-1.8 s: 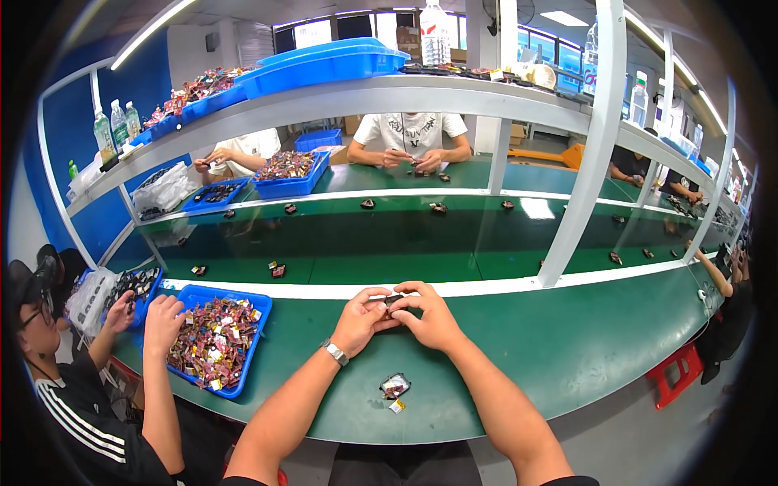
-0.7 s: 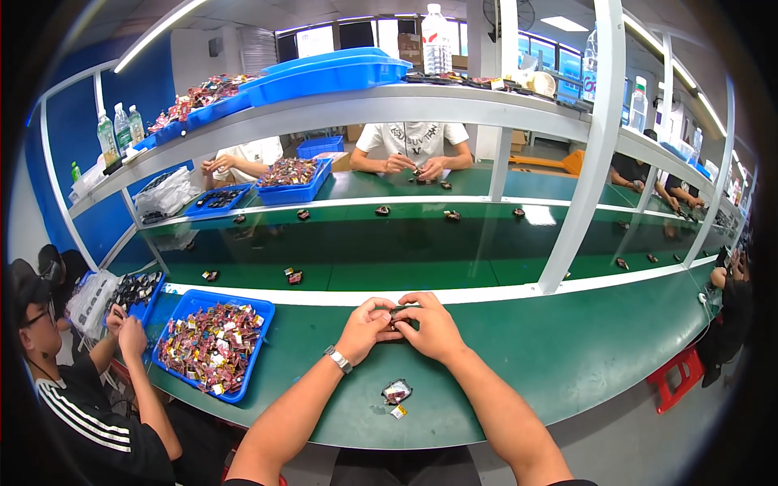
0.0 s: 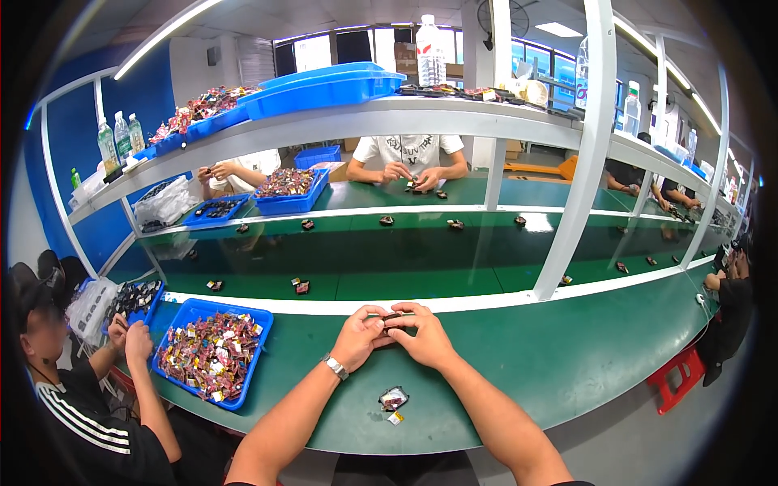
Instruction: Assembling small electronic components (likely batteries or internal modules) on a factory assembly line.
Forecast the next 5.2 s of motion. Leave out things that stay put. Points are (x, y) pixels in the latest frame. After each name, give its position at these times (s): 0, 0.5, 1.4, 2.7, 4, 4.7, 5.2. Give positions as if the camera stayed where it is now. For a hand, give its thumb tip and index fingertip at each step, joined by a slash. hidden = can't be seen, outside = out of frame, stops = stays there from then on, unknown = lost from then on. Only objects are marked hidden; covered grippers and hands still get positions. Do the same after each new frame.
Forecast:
small black module with wired battery: (391, 320) (395, 318) (388, 319) (391, 326) (392, 323) (421, 282) (457, 279)
small black module with wired battery: (301, 287) (301, 287) (301, 287) (301, 287) (301, 287) (301, 287) (381, 293)
left hand: (382, 321)/(385, 314) (379, 320)/(384, 311) (382, 319)/(386, 310) (384, 320)/(384, 314) (385, 324)/(386, 312) (354, 305)/(355, 299) (344, 306)/(346, 302)
right hand: (393, 332)/(388, 323) (391, 331)/(388, 323) (396, 324)/(394, 317) (393, 325)/(395, 318) (393, 327)/(393, 321) (422, 285)/(430, 276) (375, 303)/(385, 291)

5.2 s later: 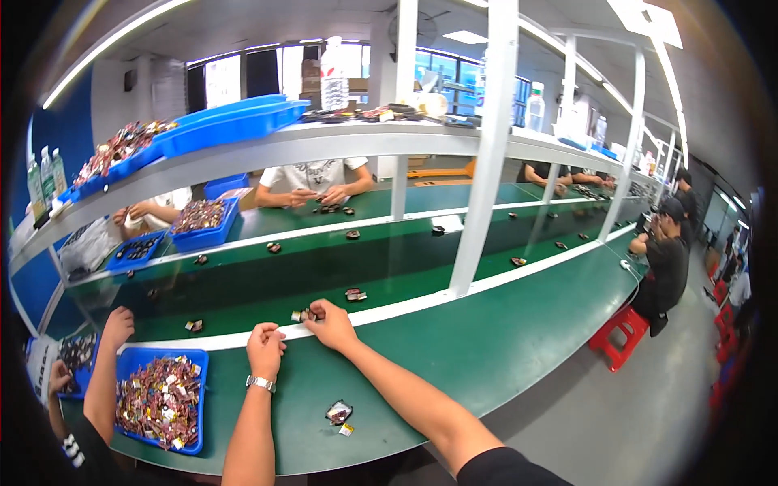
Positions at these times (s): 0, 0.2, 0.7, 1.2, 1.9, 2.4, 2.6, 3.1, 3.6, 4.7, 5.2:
small black module with wired battery: (308, 316) (345, 341) (347, 334) (367, 334) (329, 338) (318, 344) (317, 346) (328, 346) (328, 342) (326, 338) (318, 339)
left hand: (275, 333)/(276, 329) (295, 331)/(306, 335) (320, 345)/(323, 330) (306, 341)/(307, 331) (317, 348)/(318, 337) (320, 349)/(323, 338) (322, 352)/(324, 339) (320, 352)/(325, 342) (316, 349)/(320, 339) (313, 343)/(314, 333) (312, 345)/(315, 333)
right hand: (304, 326)/(311, 313) (327, 350)/(326, 322) (342, 346)/(331, 331) (320, 348)/(319, 340) (329, 350)/(327, 344) (333, 350)/(330, 344) (332, 350)/(329, 345) (331, 356)/(330, 352) (327, 355)/(323, 350) (326, 345)/(322, 339) (324, 347)/(321, 339)

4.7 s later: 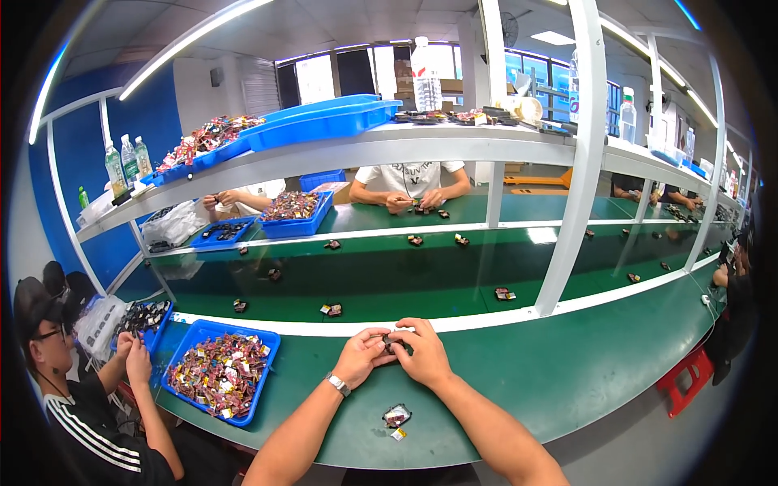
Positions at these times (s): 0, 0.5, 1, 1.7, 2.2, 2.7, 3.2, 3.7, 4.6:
small black module with wired battery: (389, 344) (387, 343) (389, 345) (390, 344) (390, 342) (396, 348) (417, 336) (433, 304) (450, 302)
small black module with wired battery: (333, 310) (333, 310) (333, 310) (333, 310) (333, 310) (333, 310) (333, 310) (333, 310) (346, 357)
left hand: (385, 342)/(388, 331) (384, 343)/(389, 332) (385, 343)/(391, 334) (386, 343)/(390, 334) (385, 343)/(389, 334) (388, 344)/(390, 337) (388, 343)/(390, 333) (369, 332)/(373, 332) (384, 338)/(397, 343)
right hand: (397, 345)/(394, 339) (395, 347)/(393, 339) (397, 347)/(397, 343) (395, 348)/(394, 342) (394, 346)/(393, 341) (399, 343)/(400, 334) (422, 335)/(423, 325) (436, 295)/(439, 289) (398, 356)/(394, 330)

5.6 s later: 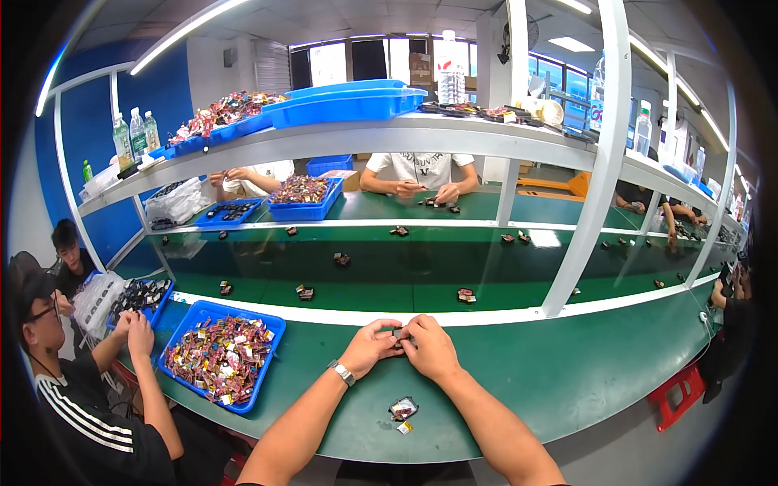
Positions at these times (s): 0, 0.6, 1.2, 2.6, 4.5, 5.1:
small black module with wired battery: (400, 337) (400, 335) (399, 338) (398, 333) (399, 333) (429, 294)
right hand: (406, 341)/(406, 334) (406, 342)/(405, 337) (402, 345)/(400, 339) (399, 343)/(393, 335) (400, 340)/(401, 329) (427, 300)/(430, 286)

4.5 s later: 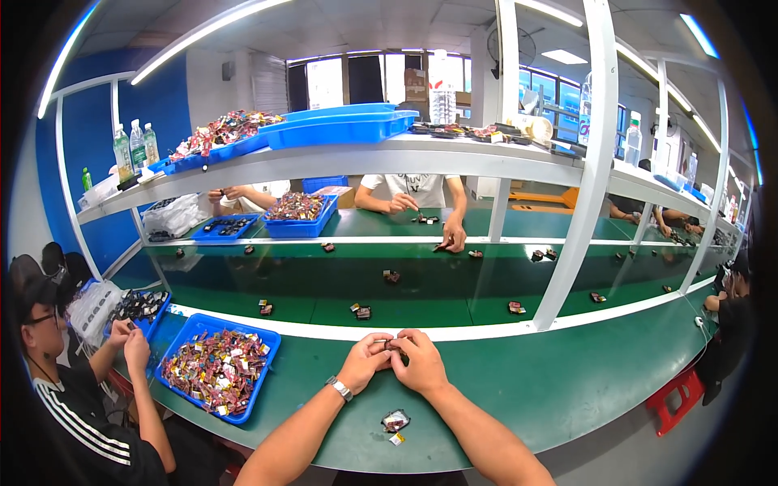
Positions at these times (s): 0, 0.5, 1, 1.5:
small black module with wired battery: (393, 347) (422, 309) stops
small black module with wired battery: (391, 277) (391, 277) (391, 273) (330, 336)
left hand: (389, 353)/(393, 338) (388, 342)/(389, 327) (400, 355)/(405, 351) (377, 336)/(393, 344)
right hand: (394, 354)/(395, 343) (421, 315)/(424, 301) (411, 285)/(428, 266) (400, 359)/(398, 320)

